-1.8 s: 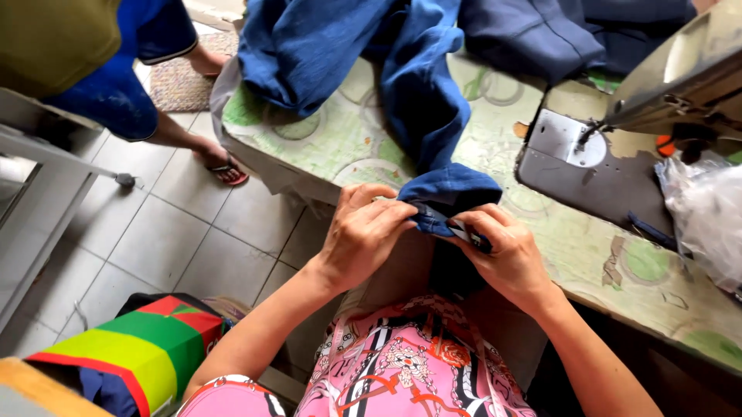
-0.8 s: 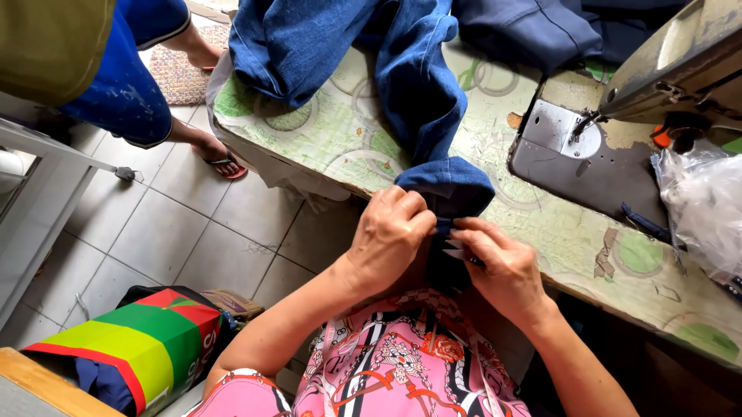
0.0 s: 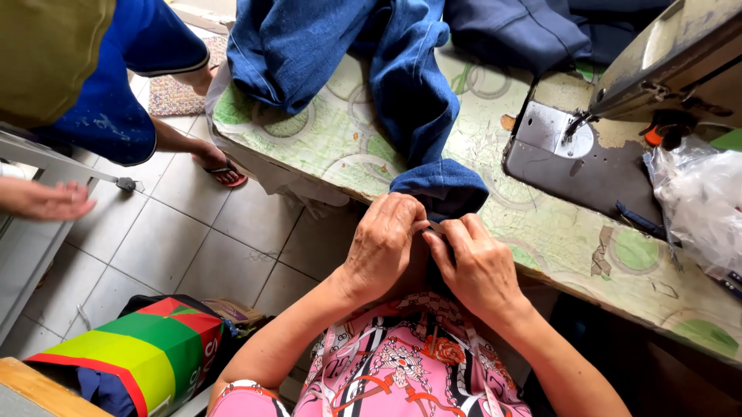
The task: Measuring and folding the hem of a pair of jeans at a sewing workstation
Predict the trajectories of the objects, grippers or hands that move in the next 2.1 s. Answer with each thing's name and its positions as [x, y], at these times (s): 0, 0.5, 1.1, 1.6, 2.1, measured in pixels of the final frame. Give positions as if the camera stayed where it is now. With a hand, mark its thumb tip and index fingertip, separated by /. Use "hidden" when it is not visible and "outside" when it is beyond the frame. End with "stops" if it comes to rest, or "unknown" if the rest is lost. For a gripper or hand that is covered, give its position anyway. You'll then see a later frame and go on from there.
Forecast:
blue denim jeans: [380, 64] [375, 53] [330, 22] [319, 24] [325, 22]
left hand: [431, 219]/[420, 222] [398, 237]/[398, 242] [367, 209]/[391, 193] [204, 213]/[201, 173] [342, 42]/outside
right hand: [430, 237]/[440, 231] [458, 233]/[460, 224] [445, 227]/[415, 189] [402, 4]/outside outside

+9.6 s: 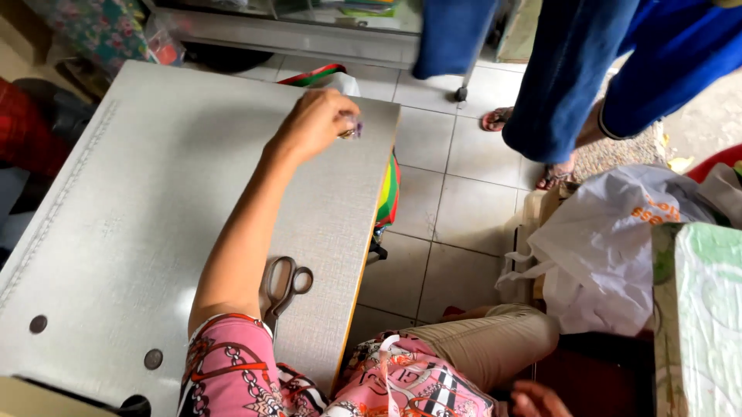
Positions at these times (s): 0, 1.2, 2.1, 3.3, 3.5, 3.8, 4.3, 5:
folded purple banknote: [352, 124] [348, 133] stops
stack of coins: [347, 133] [338, 137] [329, 145] [330, 147] [330, 147] [331, 147] [331, 148] [336, 143]
left hand: [352, 128]/[358, 121] [341, 145]/[342, 129] stops

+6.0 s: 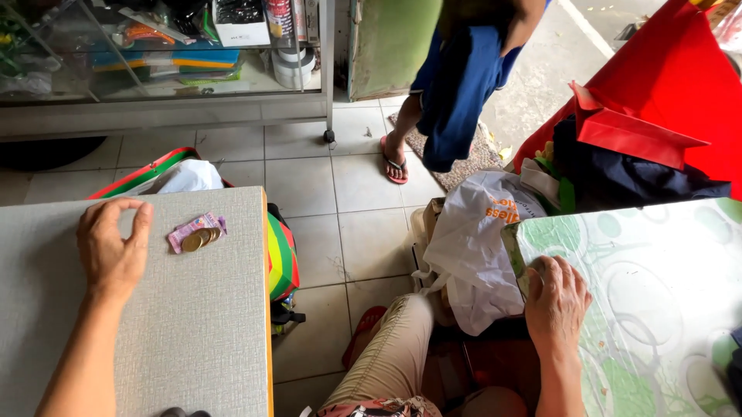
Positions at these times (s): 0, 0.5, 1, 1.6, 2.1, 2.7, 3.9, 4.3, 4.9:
folded purple banknote: [195, 231] [195, 231] [195, 231] [201, 214] [210, 219] [189, 223] stops
stack of coins: [201, 239] [201, 239] [201, 239] [202, 226] [217, 232] [196, 221] [191, 207] [179, 175] [188, 186]
left hand: [146, 207]/[140, 208] [139, 210]/[122, 202] [138, 207]/[129, 202] [197, 234]/[185, 203] [202, 234]/[194, 218] [118, 217]/[99, 215] [141, 226]/[139, 227] [117, 171]/[115, 173] [142, 170]/[135, 165]
right hand: [533, 274]/[540, 261] [540, 270]/[550, 255] [542, 254]/[549, 241] [447, 200]/[438, 194] [258, 211]/[243, 205] [196, 199]/[178, 192] [169, 187]/[156, 183] [166, 158]/[147, 151] [166, 162]/[158, 160]

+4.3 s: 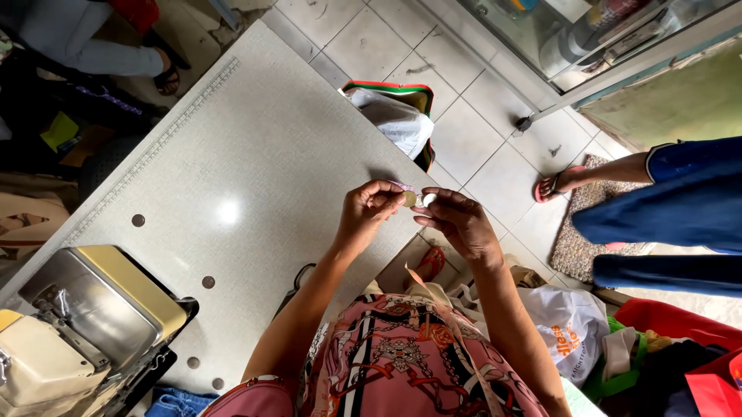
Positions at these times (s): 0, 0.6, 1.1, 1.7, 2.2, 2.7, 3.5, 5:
folded purple banknote: [400, 186] [400, 186] [400, 186] [400, 186] [399, 198] [383, 191] [383, 154] outside
stack of coins: [424, 200] [422, 209] [438, 220] [474, 221] [538, 227] [526, 175] [460, 95] hidden
left hand: [407, 198]/[404, 191] [416, 203]/[415, 197] [425, 207]/[423, 198] [409, 193]/[415, 176] [407, 206]/[402, 192] [387, 192]/[380, 188] [379, 150]/[371, 147] outside
right hand: [432, 209]/[426, 190] [429, 208]/[425, 196] [441, 215]/[438, 208] [492, 208]/[475, 210] [567, 224]/[537, 211] [551, 177]/[530, 155] [480, 89]/[456, 77] outside

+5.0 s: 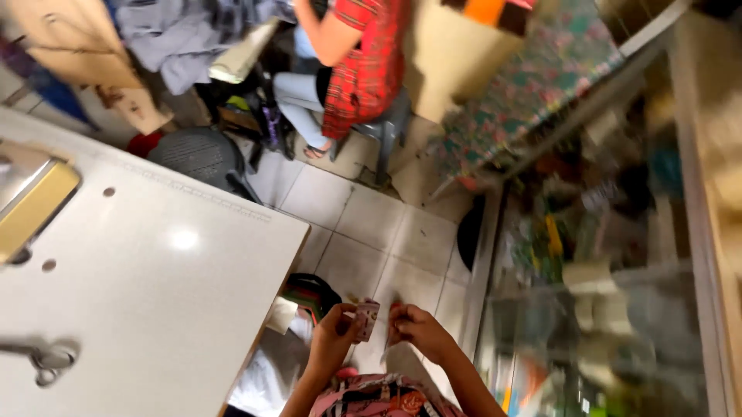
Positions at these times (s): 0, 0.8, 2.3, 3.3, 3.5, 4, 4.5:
folded purple banknote: [365, 321] [367, 237] [243, 22] [231, 11] stops
left hand: [359, 318]/[357, 312] [366, 249]/[365, 249] [226, 207]/[199, 209] [220, 201]/[194, 201] stops
right hand: [398, 323]/[390, 317] [388, 230]/[389, 239] [255, 39]/[258, 39] [253, 28]/[252, 28] [261, 36]/[261, 33] [239, 24]/[236, 21] [235, 25]/[230, 18]

